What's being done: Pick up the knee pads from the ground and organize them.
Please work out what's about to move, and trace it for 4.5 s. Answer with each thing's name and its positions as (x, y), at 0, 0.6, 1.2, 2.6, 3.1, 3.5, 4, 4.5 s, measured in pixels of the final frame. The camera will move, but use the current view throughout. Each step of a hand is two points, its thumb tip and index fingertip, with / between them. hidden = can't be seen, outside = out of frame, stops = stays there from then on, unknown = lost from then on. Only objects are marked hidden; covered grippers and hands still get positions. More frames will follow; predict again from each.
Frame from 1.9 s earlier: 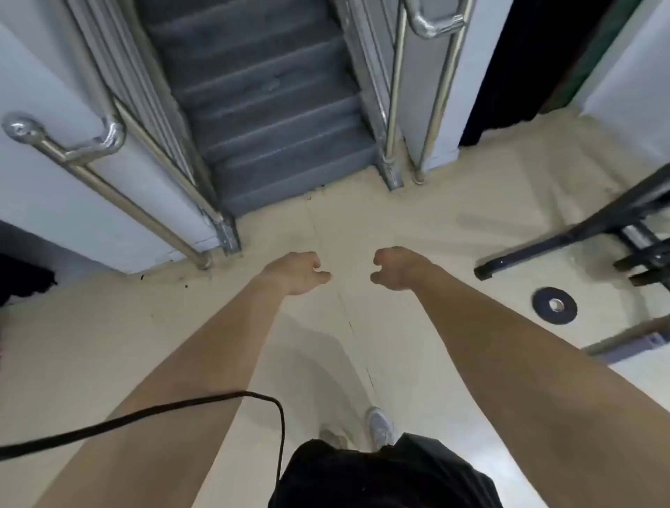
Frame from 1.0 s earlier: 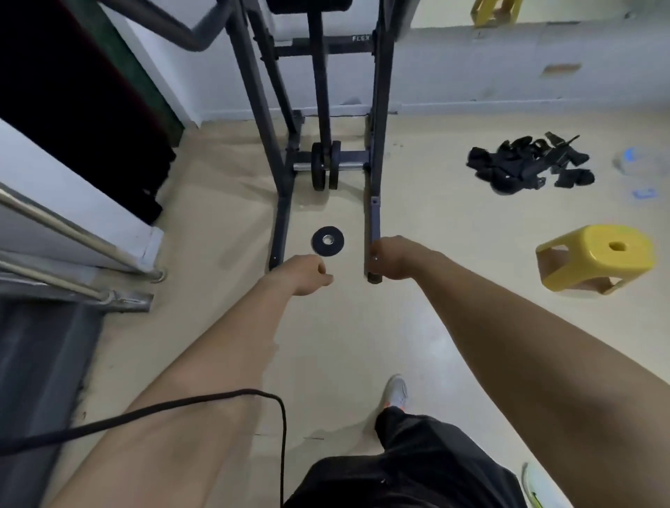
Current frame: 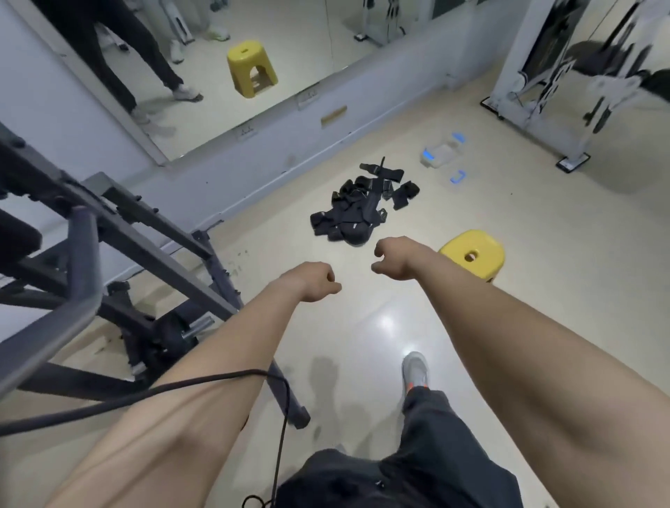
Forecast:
left hand: (337, 286)/(330, 284) (391, 158)/(381, 166) (346, 91)/(341, 98) (381, 187)/(378, 192) (393, 188)/(390, 193) (401, 185)/(396, 189) (383, 189)/(381, 192) (369, 180)/(369, 179)
right hand: (377, 265)/(382, 258) (425, 140)/(430, 144) (364, 76)/(366, 78) (387, 184)/(387, 185) (396, 180)/(395, 180) (407, 179)/(404, 179) (394, 186)/(395, 187) (381, 172)/(376, 166)

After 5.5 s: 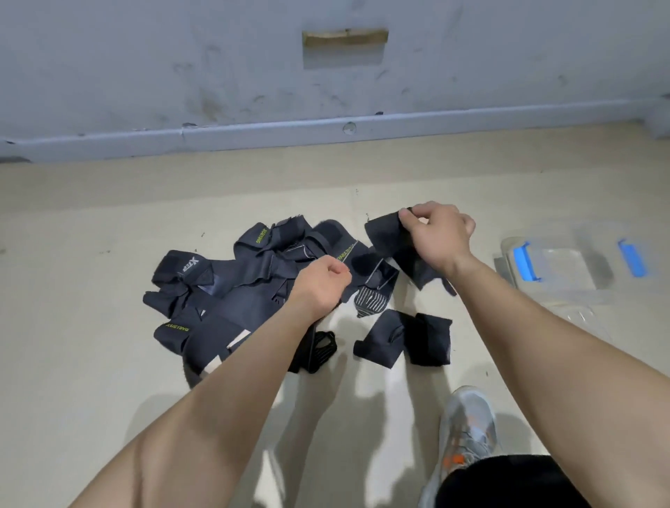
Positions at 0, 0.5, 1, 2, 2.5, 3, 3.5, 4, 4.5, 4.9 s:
black XUEYING wrist wrap: (403, 243) (317, 326) (302, 380) (307, 333) (307, 332) (248, 320) (213, 322) (189, 289) (160, 254) (204, 269)
black XUEYING wrist wrap: (341, 247) (341, 247) (341, 247) (327, 247) (331, 245) (301, 266) (279, 266) (247, 187) (295, 192) (298, 213)
black knee pad with white trim: (374, 281) (374, 281) (374, 281) (374, 281) (361, 283) (286, 417) (227, 500) outside hidden hidden
left hand: (345, 274)/(350, 275) (306, 275)/(317, 281) (292, 325)/(295, 316) (293, 278)/(296, 275) (300, 269)/(298, 277) (268, 238)/(265, 251) (225, 222)/(224, 227) (194, 176)/(203, 190) (127, 99)/(173, 131) (223, 139)/(239, 136)
right hand: (405, 209)/(407, 232) (336, 290)/(358, 325) (325, 372)/(334, 395) (334, 237)/(343, 244) (328, 210)/(335, 223) (323, 264)/(297, 220) (271, 240)/(274, 239) (269, 128)/(265, 137) (280, 57)/(264, 69) (267, 83)/(259, 105)

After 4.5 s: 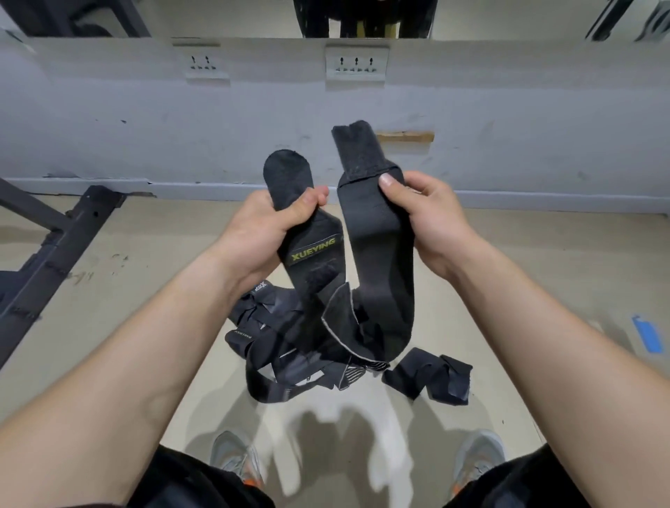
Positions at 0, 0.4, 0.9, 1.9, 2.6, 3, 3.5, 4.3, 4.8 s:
black XUEYING wrist wrap: (314, 262) (329, 273) (313, 258) (295, 280) (306, 291) (302, 294) (316, 260) (324, 287) (325, 295)
black XUEYING wrist wrap: (379, 241) (378, 252) (352, 238) (321, 244) (400, 278) (324, 248) (344, 263) (354, 266) (356, 274)
black knee pad with white trim: (354, 327) (353, 337) (354, 341) (394, 368) stops
left hand: (319, 196)/(327, 207) (350, 213)/(356, 213) (301, 193)/(307, 200) (295, 202)/(297, 209) (294, 204)/(306, 217) (302, 217)/(320, 216) (317, 203)/(346, 212) (334, 211)/(345, 208) (335, 216)/(349, 213)
right hand: (380, 180)/(371, 184) (372, 190)/(365, 198) (318, 322)/(338, 280) (363, 278)/(373, 265) (403, 202)/(393, 192) (330, 256)/(329, 239) (338, 237)/(359, 216) (358, 217)/(361, 208) (356, 226)/(362, 221)

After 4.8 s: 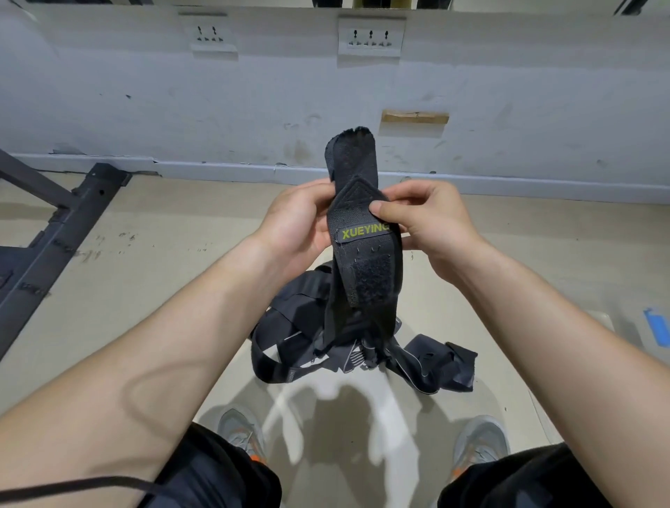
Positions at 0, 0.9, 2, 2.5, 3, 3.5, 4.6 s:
black XUEYING wrist wrap: (367, 257) (348, 265) (242, 262) (180, 330) (166, 347) (160, 351) (175, 317)
left hand: (347, 196)/(362, 193) (343, 201)/(350, 197) (262, 347)/(266, 337) (208, 389)/(208, 376) (179, 407)/(162, 402) (190, 410)/(187, 404) (245, 309)/(240, 312)
right hand: (369, 207)/(375, 202) (356, 207)/(356, 200) (242, 190)/(237, 181) (184, 265)/(179, 261) (184, 341)/(186, 336) (210, 384)/(208, 381) (295, 322)/(291, 316)

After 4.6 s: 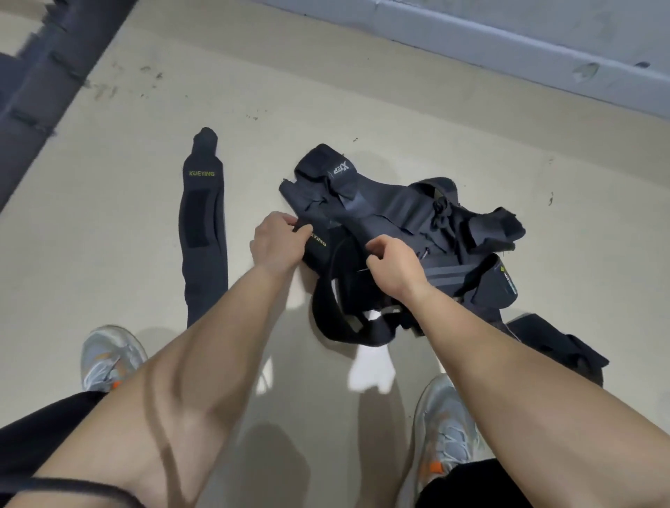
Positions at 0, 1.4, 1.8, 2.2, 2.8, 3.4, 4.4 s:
black XUEYING wrist wrap: (320, 243) (469, 280) (467, 228) (447, 221) (437, 219) (447, 224) outside
black XUEYING wrist wrap: hidden hidden hidden (517, 210) (487, 205) (499, 228) hidden
left hand: (308, 223)/(298, 224) (496, 223)/(524, 202) (470, 199)/(489, 191) (452, 199)/(460, 197) (440, 204)/(444, 207) (453, 205)/(459, 208) outside
right hand: (374, 258)/(366, 247) (506, 346)/(499, 359) (513, 255)/(516, 235) (455, 282)/(461, 252) (453, 243)/(473, 232) (479, 238)/(475, 247) outside

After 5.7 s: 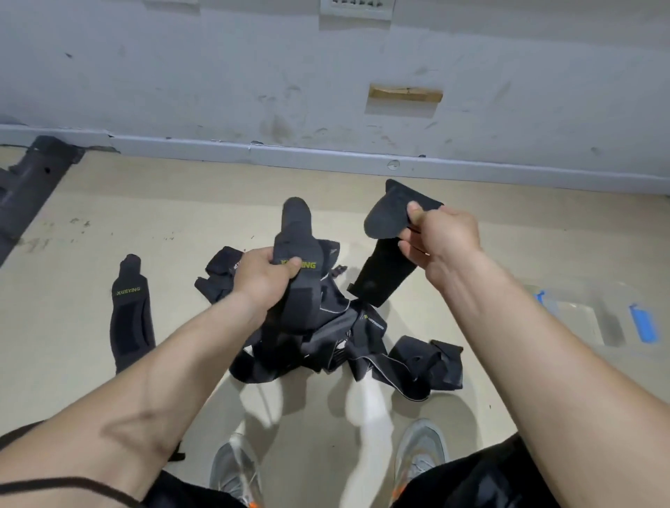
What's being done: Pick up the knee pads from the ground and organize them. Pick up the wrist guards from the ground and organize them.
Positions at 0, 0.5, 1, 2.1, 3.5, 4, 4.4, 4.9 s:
black XUEYING wrist wrap: (297, 278) (302, 243) (350, 248) (319, 246) hidden hidden hidden hidden
black XUEYING wrist wrap: (396, 236) (396, 238) (347, 239) (340, 243) (197, 313) (79, 367) (85, 329) (138, 306)
left hand: (299, 258)/(299, 265) (300, 210)/(310, 207) (335, 219)/(353, 210) (313, 197)/(339, 198) (156, 213)/(188, 214) (98, 296)/(97, 287) (105, 279)/(98, 274) (129, 265)/(128, 256)
right hand: (412, 205)/(422, 203) (395, 216)/(395, 223) (367, 197)/(369, 208) (361, 202)/(365, 199) (237, 297)/(239, 302) (152, 351)/(154, 349) (160, 383)/(161, 371) (193, 366)/(196, 360)

